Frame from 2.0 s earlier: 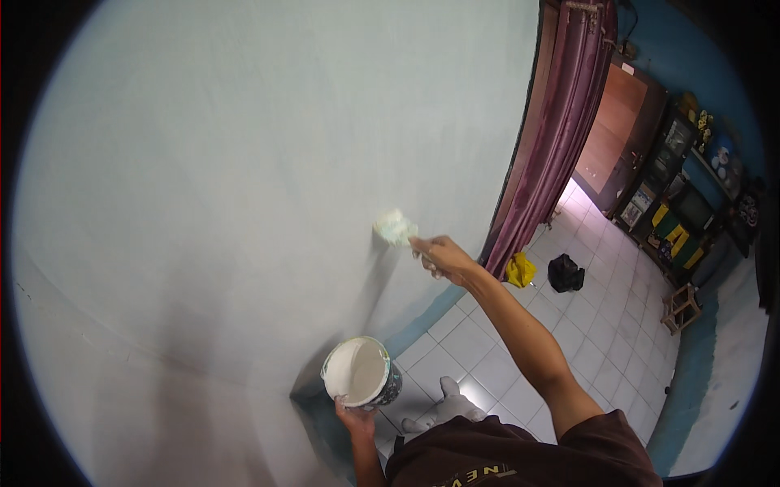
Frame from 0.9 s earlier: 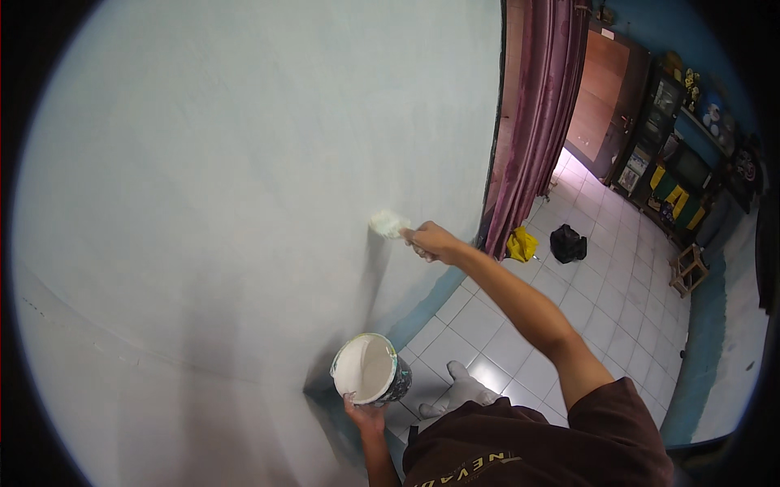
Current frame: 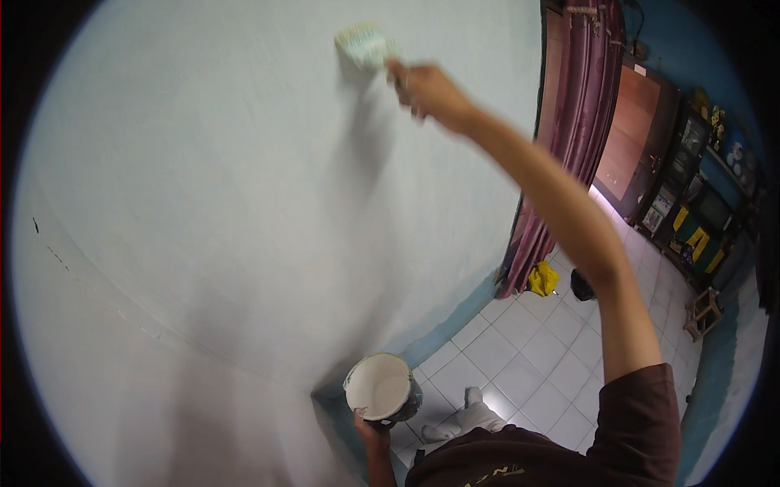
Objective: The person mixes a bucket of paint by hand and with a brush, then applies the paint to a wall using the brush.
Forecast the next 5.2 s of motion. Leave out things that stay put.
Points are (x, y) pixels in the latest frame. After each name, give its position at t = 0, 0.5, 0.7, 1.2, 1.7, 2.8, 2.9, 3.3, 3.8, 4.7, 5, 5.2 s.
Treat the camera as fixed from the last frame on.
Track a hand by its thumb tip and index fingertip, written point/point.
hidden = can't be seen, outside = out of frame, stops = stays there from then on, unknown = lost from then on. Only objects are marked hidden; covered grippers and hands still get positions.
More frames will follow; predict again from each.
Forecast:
wide paintbrush: (373, 54) (415, 243) (386, 106) (369, 7) (403, 218) (370, 186) (384, 224) (357, 121) (351, 107) (339, 80) outside (342, 97)
right hand: (396, 57)/(396, 89) (420, 236)/(426, 248) (411, 102)/(402, 105) (384, 17)/(383, 38) (405, 210)/(406, 225) (374, 191)/(378, 217) (388, 221)/(392, 239) (365, 102)/(359, 104) outside (360, 52)/(365, 52) outside (349, 109)/(354, 142)

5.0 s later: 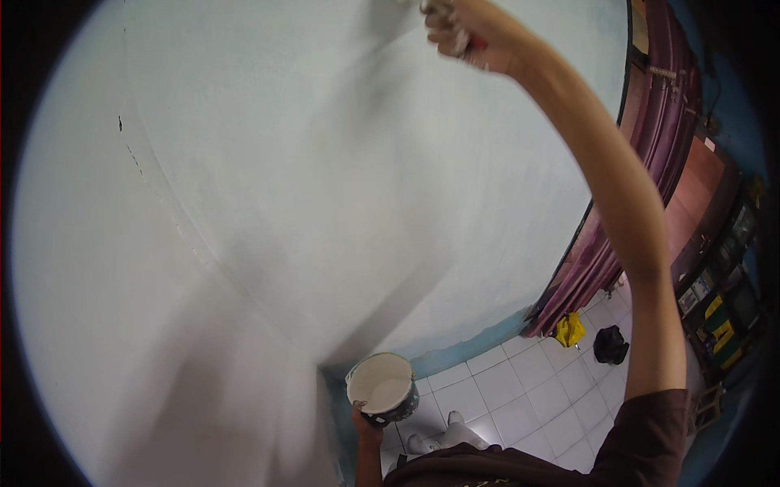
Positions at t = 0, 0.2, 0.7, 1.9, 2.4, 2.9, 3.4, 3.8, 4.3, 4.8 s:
wide paintbrush: (427, 7) (421, 116) (456, 202) (442, 119) (450, 265) (451, 142) (442, 326) (490, 110) (459, 308) (496, 128)
right hand: (431, 1)/(425, 19) (425, 130)/(423, 160) (460, 207)/(463, 211) (461, 172)/(453, 120) (461, 294)/(457, 258) (459, 179)/(455, 147) (449, 342)/(447, 323) (493, 130)/(494, 101) (463, 329)/(463, 311) (496, 173)/(500, 140)

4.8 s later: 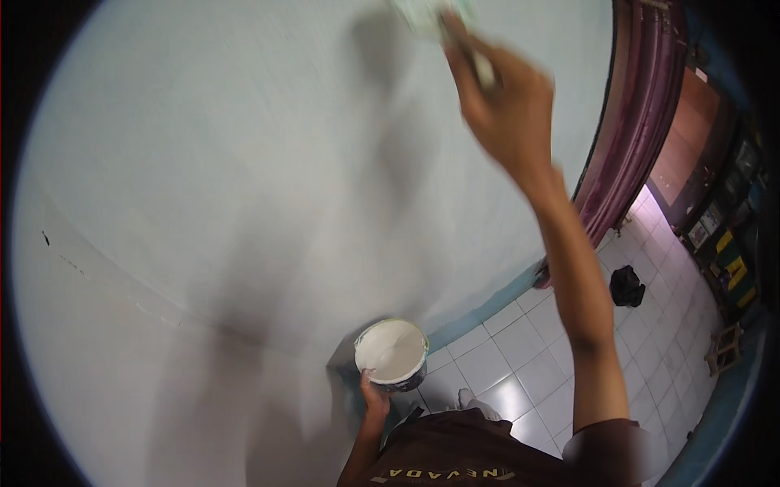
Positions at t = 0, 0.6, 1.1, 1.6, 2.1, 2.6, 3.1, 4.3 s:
wide paintbrush: (445, 22) (433, 252) (361, 98) (372, 165) (372, 198) (327, 134) (398, 266) (402, 222)
right hand: (458, 69)/(452, 33) (441, 272)/(434, 251) (376, 138)/(364, 100) (383, 195)/(373, 167) (382, 224)/(374, 197) (341, 165)/(330, 138) (407, 283)/(399, 263) (419, 258)/(405, 220)

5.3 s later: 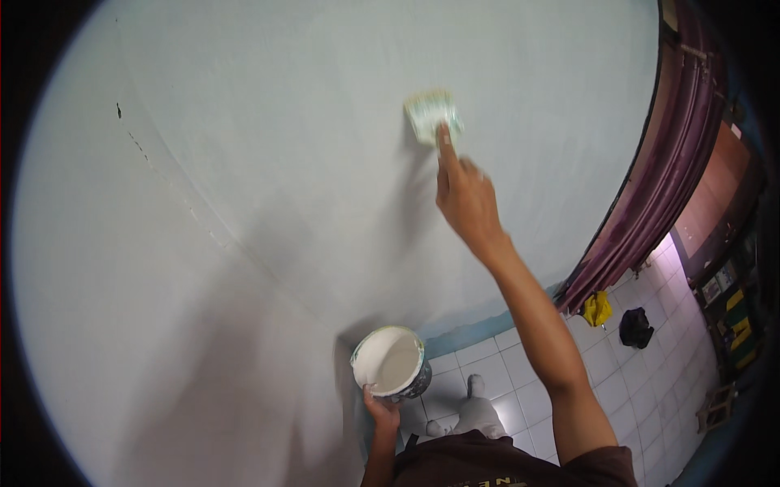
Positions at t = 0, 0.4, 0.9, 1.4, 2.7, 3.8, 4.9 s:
paint bucket: (391, 363) (399, 357) (396, 363) (418, 368) (470, 391) (484, 392) (477, 390)
wide paintbrush: (438, 125) (461, 308) (428, 344) (425, 355) (458, 397) (476, 401) (474, 407)
left hand: (368, 383)/(376, 373) (374, 377)/(379, 368) (381, 382)/(381, 377) (403, 393)/(394, 381) (438, 379)/(446, 376) (453, 378)/(460, 375) (445, 374)/(454, 369)
right hand: (446, 170)/(446, 126) (465, 322)/(460, 302) (450, 352)/(441, 334) (445, 358)/(427, 348) (470, 396)/(471, 391) (498, 388)/(487, 393) (493, 391)/(482, 396)

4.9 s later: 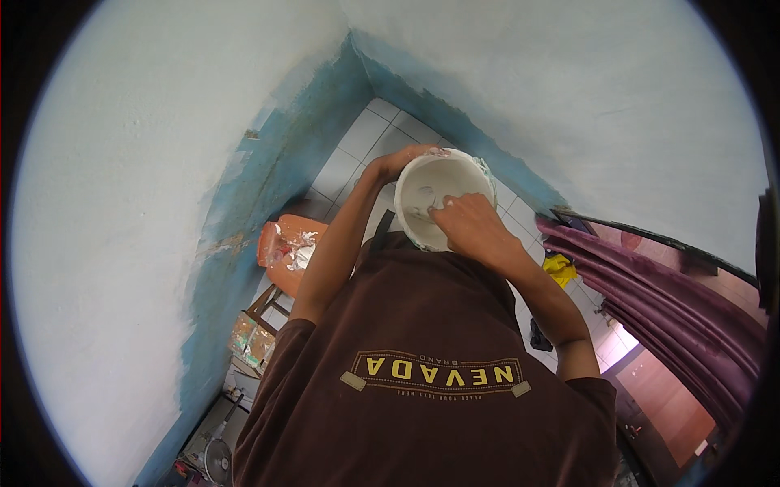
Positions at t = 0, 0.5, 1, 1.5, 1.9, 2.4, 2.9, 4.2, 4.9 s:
paint bucket: (445, 200) (447, 199) (450, 202) (448, 205) (448, 207) (449, 212) (450, 214) (460, 203) (462, 217)
wide paintbrush: (424, 212) (429, 211) (444, 200) (448, 190) (424, 199) (423, 224) (450, 218) (445, 212) (438, 216)
left hand: (439, 152)/(450, 159) (443, 150)/(453, 158) (445, 154)/(454, 163) (441, 157)/(452, 166) (442, 159)/(451, 167) (443, 164)/(452, 172) (446, 164)/(453, 173) (460, 151)/(464, 158) (463, 165)/(467, 174)
right hand: (456, 221)/(443, 212) (456, 218)/(453, 218) (466, 212)/(462, 209) (470, 207)/(466, 204) (444, 216)/(438, 210) (451, 236)/(444, 230) (471, 235)/(468, 231) (473, 218)/(469, 214) (463, 226)/(461, 220)

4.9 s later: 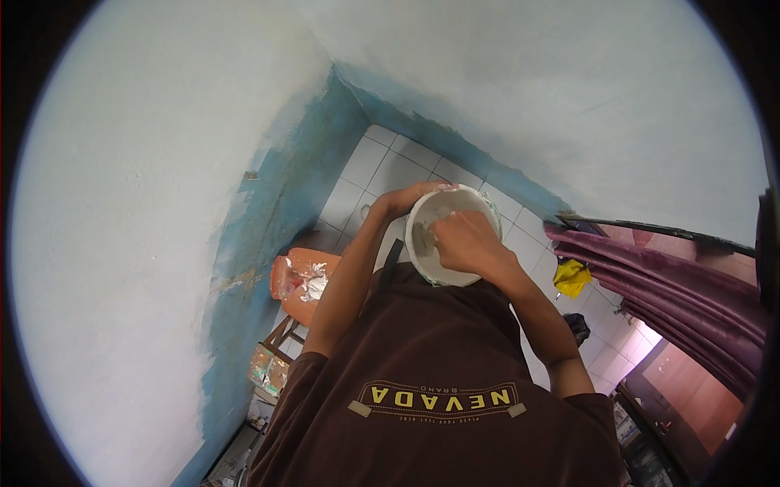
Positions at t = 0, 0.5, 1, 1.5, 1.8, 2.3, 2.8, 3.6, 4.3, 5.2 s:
paint bucket: (453, 235) (452, 248) (452, 253) (443, 247) (443, 246) (446, 244) (446, 244) (442, 247) (422, 222) (396, 208)
wide paintbrush: (425, 236) (436, 252) (448, 256) (448, 246) (427, 233) (419, 248) (418, 248) (443, 245) (413, 212) (378, 195)
left hand: (447, 185)/(455, 193) (449, 200)/(457, 208) (451, 204)/(458, 210) (443, 196)/(452, 198) (441, 194)/(452, 197) (444, 192)/(451, 197) (440, 192)/(449, 197) (440, 196)/(445, 201) (427, 162)/(431, 177) (404, 155)/(419, 166)
right hand: (450, 244)/(448, 238) (455, 267)/(455, 261) (466, 270)/(464, 266) (466, 259)/(463, 257) (449, 251)/(443, 246) (445, 259)/(442, 256) (446, 257)/(446, 253) (459, 250)/(455, 239) (431, 230)/(435, 213) (380, 215)/(397, 209)

